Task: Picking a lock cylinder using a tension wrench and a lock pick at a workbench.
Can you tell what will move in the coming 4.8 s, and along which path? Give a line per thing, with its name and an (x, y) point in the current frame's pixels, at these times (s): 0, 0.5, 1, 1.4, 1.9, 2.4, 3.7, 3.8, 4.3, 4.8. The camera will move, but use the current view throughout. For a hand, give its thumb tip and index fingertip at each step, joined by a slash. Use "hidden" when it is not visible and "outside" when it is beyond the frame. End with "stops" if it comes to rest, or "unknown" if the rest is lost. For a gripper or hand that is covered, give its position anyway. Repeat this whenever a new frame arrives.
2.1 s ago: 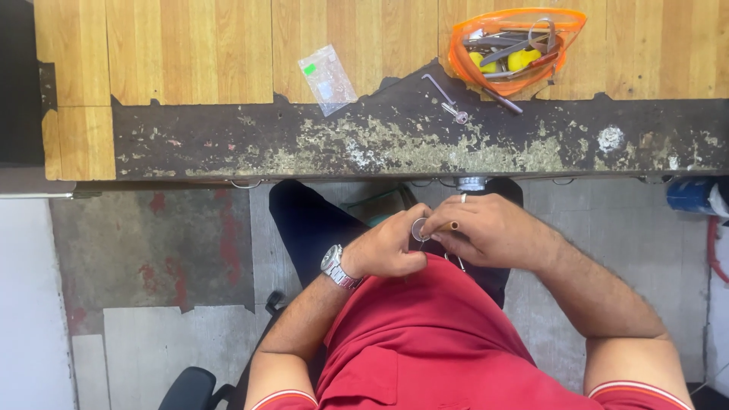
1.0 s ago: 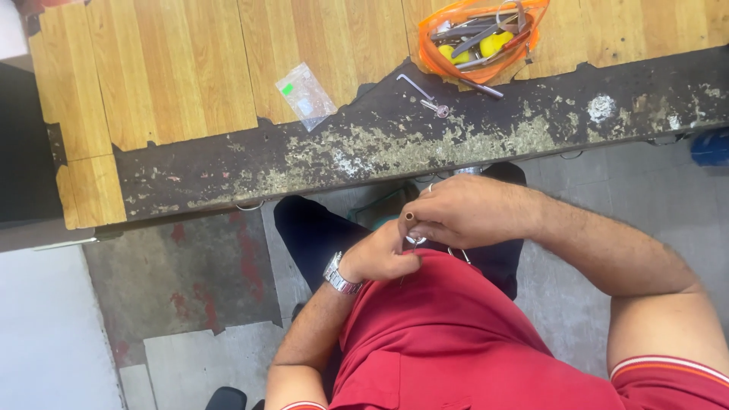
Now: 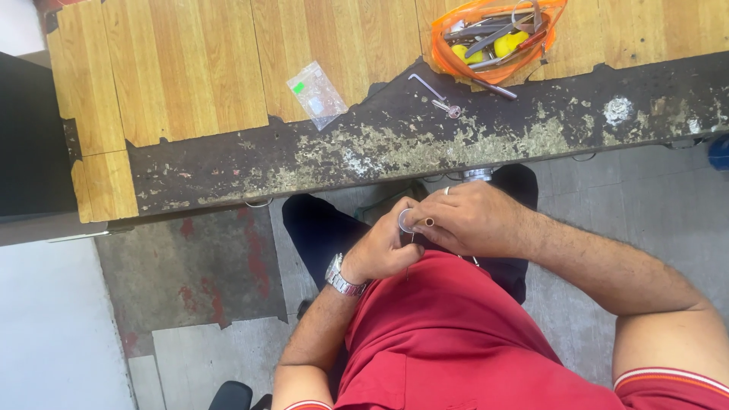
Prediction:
lock pick with tan handle: (425, 222) (429, 228) (432, 211) (424, 202) (423, 211) (426, 231) (427, 211) (427, 216) (428, 213) (426, 207)
thin metal tension wrench: (411, 239) (412, 242) (418, 249) (417, 256) stops
left hand: (424, 246)/(426, 216) (423, 248)/(428, 218) (425, 251)/(425, 224) (435, 250)/(442, 203) (433, 252)/(431, 219) (426, 252)/(427, 224) (435, 251)/(443, 216) (428, 251)/(433, 223) (434, 252)/(446, 216) (438, 249)/(444, 217)
right hand: (416, 228)/(414, 222) (417, 229)/(411, 226) (424, 221)/(416, 218) (414, 220)/(427, 217) (417, 225)/(423, 220) (415, 232)/(414, 229) (418, 229)/(420, 221) (420, 232)/(423, 226) (422, 231)/(430, 224) (420, 224)/(421, 217)

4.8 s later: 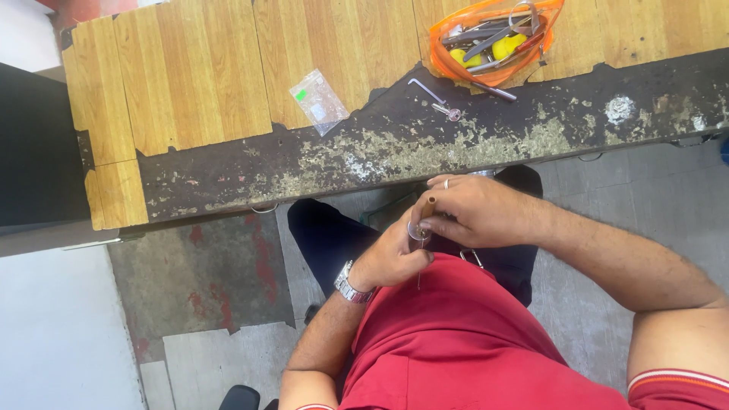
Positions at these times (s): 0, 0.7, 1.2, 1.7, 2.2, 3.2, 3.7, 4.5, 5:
round silver lock cylinder: (417, 231) (420, 236) (420, 239) (423, 230) (422, 213) (414, 212) (410, 209) (406, 207) (399, 198)
lock pick with tan handle: (427, 208) (437, 222) (430, 221) (438, 215) (448, 206) (476, 203) (470, 195) (472, 180) (462, 192)
thin metal tension wrench: (420, 261) (418, 268) (416, 270) (422, 263) (421, 244) hidden hidden hidden hidden
left hand: (440, 250)/(446, 218) (436, 259)/(442, 231) (433, 257)/(442, 234) (433, 246)/(434, 227) (429, 230)/(434, 208) (418, 230)/(422, 206) (414, 228)/(417, 203) (413, 225)/(416, 202) (411, 217)/(417, 184)
right hand: (422, 226)/(422, 219) (428, 236)/(422, 234) (423, 239)/(419, 236) (433, 227)/(428, 226) (434, 218)/(425, 217) (463, 211)/(456, 215) (462, 203)/(458, 200) (470, 182)/(458, 182) (454, 198)/(446, 196)

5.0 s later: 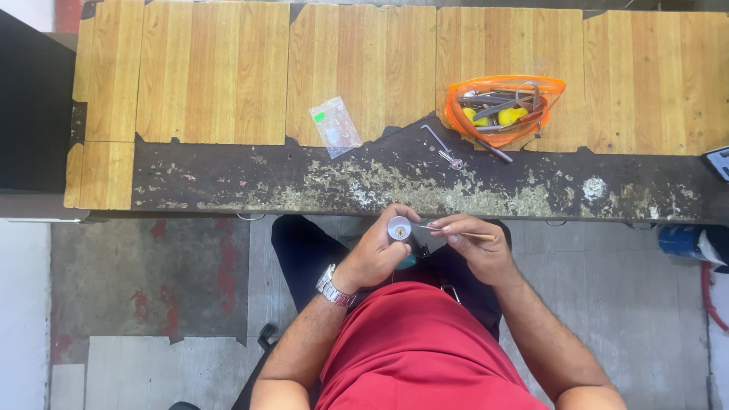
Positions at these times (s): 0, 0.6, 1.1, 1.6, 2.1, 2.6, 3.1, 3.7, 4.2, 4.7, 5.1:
round silver lock cylinder: (399, 228) (400, 233) (408, 242) (410, 245) (412, 250) (413, 249) (413, 243) (416, 242) (417, 246) (414, 250) (420, 255)
lock pick with tan handle: (458, 232) (466, 241) (457, 251) (451, 252) (437, 247) (430, 243) (437, 238) (439, 232) (442, 236) (445, 234) (454, 242)
left hand: (407, 248)/(417, 217) (406, 253)/(418, 206) (413, 262)/(427, 210) (414, 265)/(427, 216) (416, 269)/(428, 216) (422, 264)/(436, 210) (425, 260)/(428, 245) (426, 260)/(428, 237) (425, 263)/(429, 226) (408, 279)/(431, 228) (444, 290)/(434, 233)
right hand: (449, 236)/(443, 233) (453, 244)/(444, 244) (436, 253)/(431, 253) (433, 254)/(428, 255) (425, 254)/(417, 252) (422, 250)/(416, 245) (426, 244)/(424, 240) (430, 239)/(426, 235) (428, 244)/(426, 239) (432, 244)/(428, 238) (439, 250)/(433, 244)

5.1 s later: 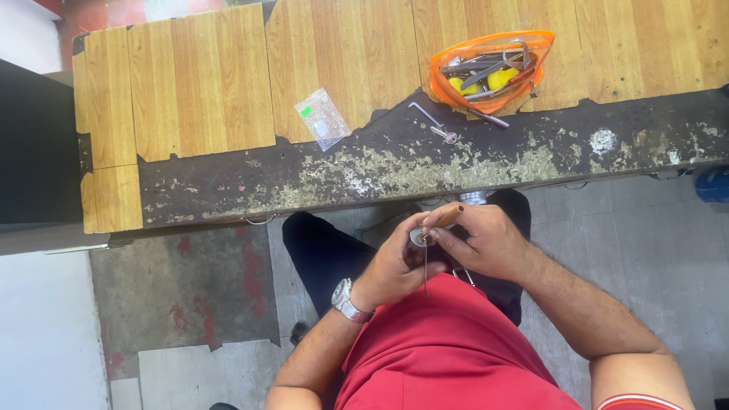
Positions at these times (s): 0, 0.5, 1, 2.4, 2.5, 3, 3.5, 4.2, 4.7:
round silver lock cylinder: (419, 237) (415, 241) (417, 240) (417, 257) (418, 257) (423, 262) (425, 261) stops
lock pick with tan handle: (448, 219) (450, 241) (452, 251) (481, 263) (481, 265) (470, 260) (459, 253) stops
thin metal tension wrench: (425, 266) (416, 275) (416, 274) (415, 292) stops
left hand: (448, 269)/(431, 213) (441, 279)/(416, 204) (440, 272)/(422, 205) (444, 303)/(423, 219) (445, 303)/(424, 218) (447, 304)/(432, 222) (451, 302)/(438, 224) (452, 297)/(439, 220) (448, 292)/(435, 218)
right hand: (433, 229)/(426, 224) (430, 243)/(424, 242) (434, 250)/(425, 248) (458, 267)/(451, 269) (456, 268)/(449, 272) (452, 267)/(441, 270) (444, 263)/(433, 263) (445, 258)/(435, 260) (443, 255)/(433, 260)

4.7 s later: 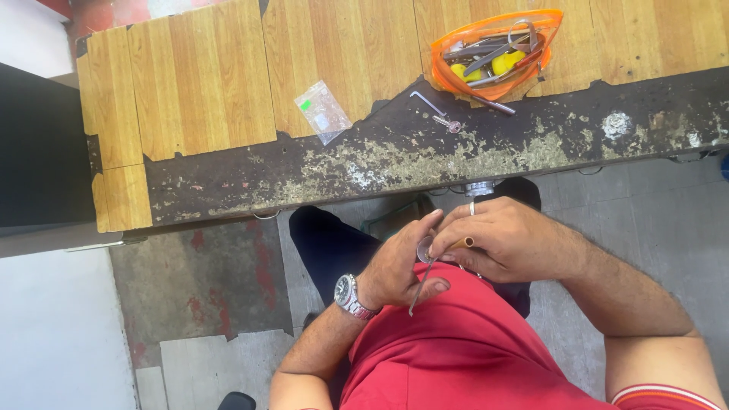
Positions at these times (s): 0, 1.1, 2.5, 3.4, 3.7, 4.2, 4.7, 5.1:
round silver lock cylinder: (426, 249) (421, 241) (417, 228) (415, 234) (419, 236) (417, 233) stops
lock pick with tan handle: (458, 245) (450, 237) (451, 228) (463, 235) (463, 241) (455, 243) (447, 237) (442, 231)
thin metal tension wrench: (420, 286) (412, 277) (411, 264) stops
left hand: (449, 286)/(436, 210) (441, 270)/(432, 200) (436, 251)/(429, 194) (430, 260)/(426, 197) (436, 260)/(428, 196) (438, 256)/(426, 192) (435, 253)/(426, 193) (435, 255)/(431, 196)
right hand: (441, 249)/(431, 255) (432, 242)/(424, 244) (436, 230)/(430, 227) (446, 237)/(433, 239) (444, 243)/(431, 246) (437, 244)/(426, 241) (430, 235)/(424, 234) (428, 233)/(419, 230)

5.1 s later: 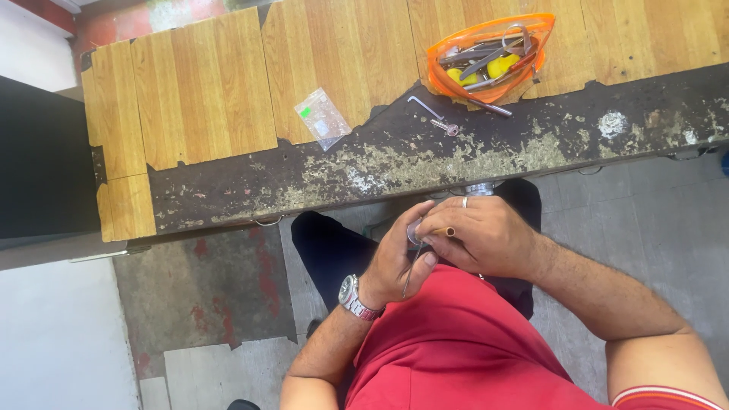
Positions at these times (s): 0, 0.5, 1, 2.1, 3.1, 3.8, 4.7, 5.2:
lock pick with tan handle: (440, 232) (444, 232) (444, 219) (444, 228) (444, 206) (449, 212) (444, 206) (450, 231)

